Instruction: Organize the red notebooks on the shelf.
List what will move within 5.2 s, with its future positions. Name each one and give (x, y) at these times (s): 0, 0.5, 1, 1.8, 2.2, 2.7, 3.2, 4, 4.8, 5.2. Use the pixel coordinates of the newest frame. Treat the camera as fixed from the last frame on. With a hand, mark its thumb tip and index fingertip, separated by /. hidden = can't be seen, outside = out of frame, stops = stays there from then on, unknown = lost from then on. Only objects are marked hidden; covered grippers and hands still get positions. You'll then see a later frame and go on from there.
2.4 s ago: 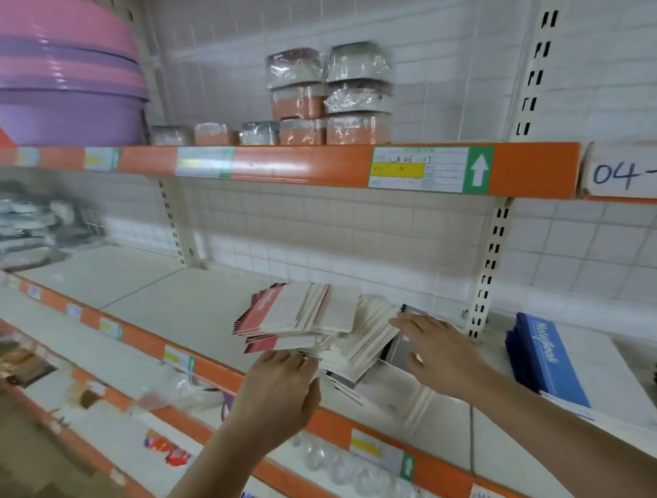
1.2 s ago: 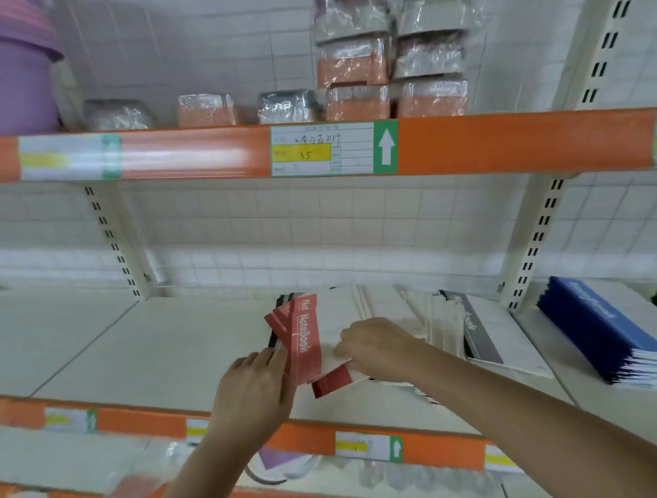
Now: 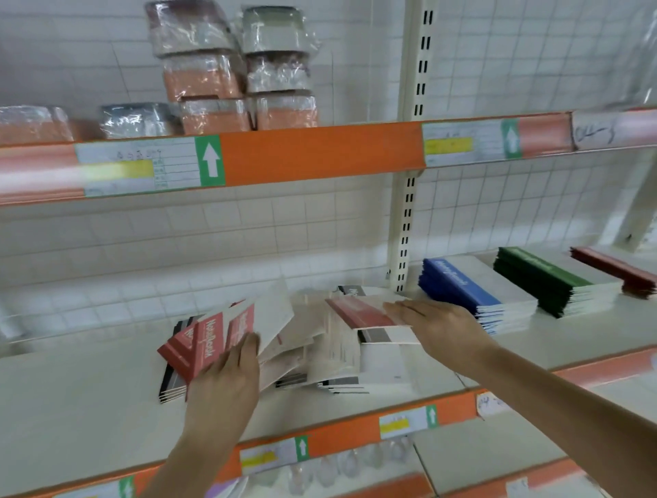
red and white notebook: (375, 311) (579, 309) outside outside outside outside hidden hidden hidden hidden
red and white notebook: (257, 320) (389, 308) (519, 297) (592, 257) (601, 256) outside (630, 265) (619, 261) stops
right hand: (428, 336)/(393, 310) (596, 316)/(551, 304) outside outside outside outside/(650, 264) outside outside (591, 314)/(573, 294) (501, 323)/(475, 300)

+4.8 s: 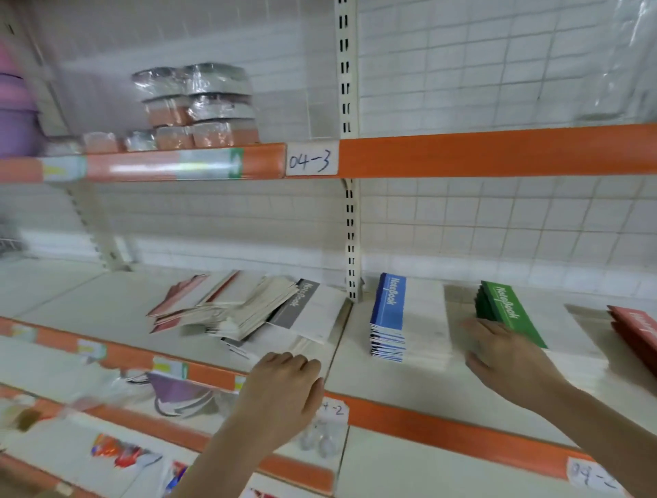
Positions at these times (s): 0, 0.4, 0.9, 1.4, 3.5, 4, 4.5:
red and white notebook: (193, 293) (193, 293) (193, 293) (188, 291) hidden outside outside
red and white notebook: hidden hidden hidden hidden hidden (618, 335) outside
left hand: (316, 380)/(307, 387) (218, 388)/(221, 389) (157, 336)/(165, 349) (133, 331)/(134, 337) unknown
right hand: (473, 368)/(461, 340) (344, 336)/(336, 310) (222, 308)/(221, 287) (186, 310)/(188, 300) unknown

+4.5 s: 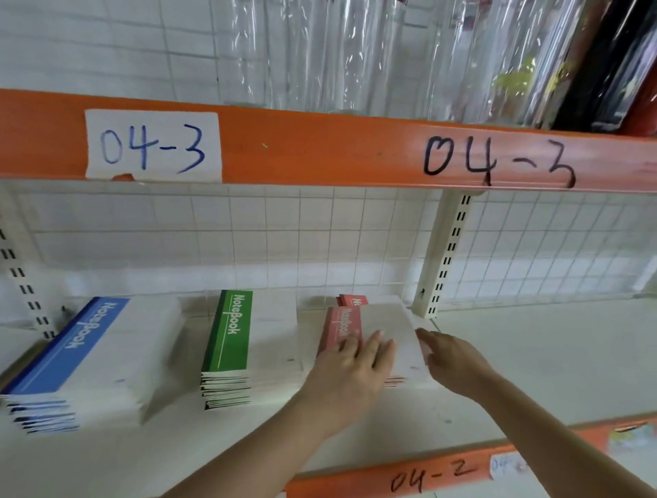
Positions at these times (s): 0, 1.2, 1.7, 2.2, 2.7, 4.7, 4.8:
red and white notebook: (370, 339) hidden hidden hidden hidden (334, 335) (334, 335)
red and white notebook: hidden outside outside outside outside (254, 341) (309, 338)
red and white notebook: hidden hidden hidden hidden hidden (77, 358) (130, 355)
left hand: (362, 367)/(379, 342) outside outside outside outside outside/(45, 381) (63, 399)/(112, 363)
right hand: (433, 354)/(406, 333) (206, 378)/(198, 344) outside outside outside (292, 390)/(259, 355) (344, 381)/(321, 350)

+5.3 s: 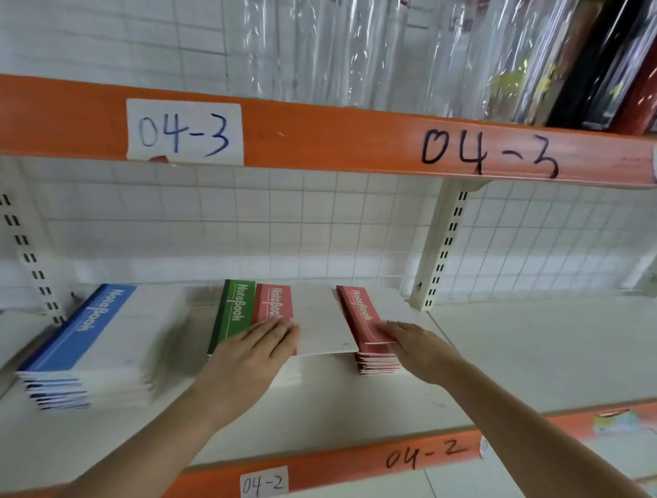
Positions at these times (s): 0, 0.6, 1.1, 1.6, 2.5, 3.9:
red and white notebook: (303, 319) (389, 313) (379, 314) stops
left hand: (273, 343)/(293, 325) (366, 347)/(379, 329) (374, 336)/(363, 334) (212, 331)/(201, 341) outside outside
right hand: (392, 337)/(375, 316) (451, 327)/(433, 305) (425, 336)/(407, 311) (255, 335)/(251, 301) outside outside

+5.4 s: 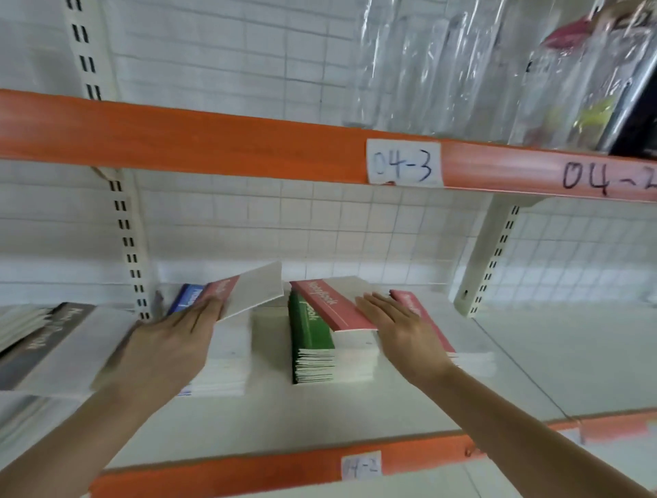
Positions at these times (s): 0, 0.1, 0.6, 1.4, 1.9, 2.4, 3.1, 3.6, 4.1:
red and white notebook: (339, 302) (368, 305) (442, 318) hidden hidden hidden hidden hidden hidden
red and white notebook: (241, 292) (273, 293) (390, 313) (442, 324) (423, 309) stops
left hand: (191, 318)/(214, 300) (232, 316)/(246, 301) (368, 332)/(373, 314) (467, 354)/(440, 333) (361, 356)/(348, 351) (164, 376)/(161, 378) outside outside outside
right hand: (376, 336)/(359, 303) (405, 351)/(392, 307) (459, 339)/(443, 318) (512, 340)/(490, 321) (417, 330)/(400, 308) (263, 343)/(243, 318) outside outside outside

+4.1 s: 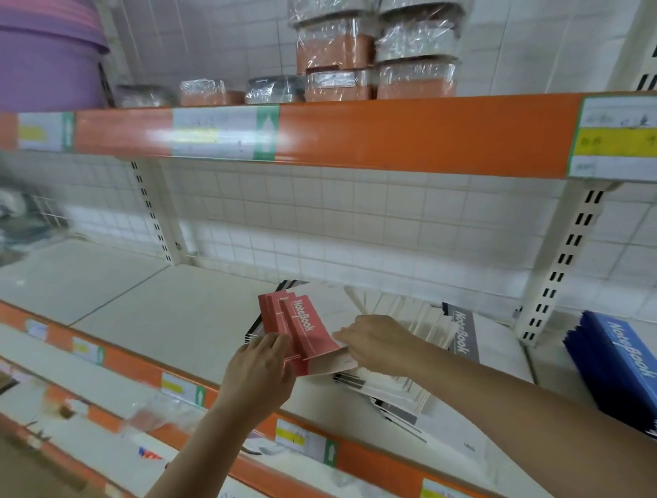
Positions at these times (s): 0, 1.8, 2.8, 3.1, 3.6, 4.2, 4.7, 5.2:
red and white notebook: (323, 320) outside outside hidden hidden hidden hidden hidden
red and white notebook: (287, 329) outside outside outside outside outside hidden hidden
left hand: (289, 363)/(287, 360) outside outside outside outside outside (499, 417)/(475, 422) (340, 382)/(324, 381)
right hand: (351, 342)/(339, 335) outside outside outside outside outside (604, 423)/(562, 376) (403, 359)/(380, 325)

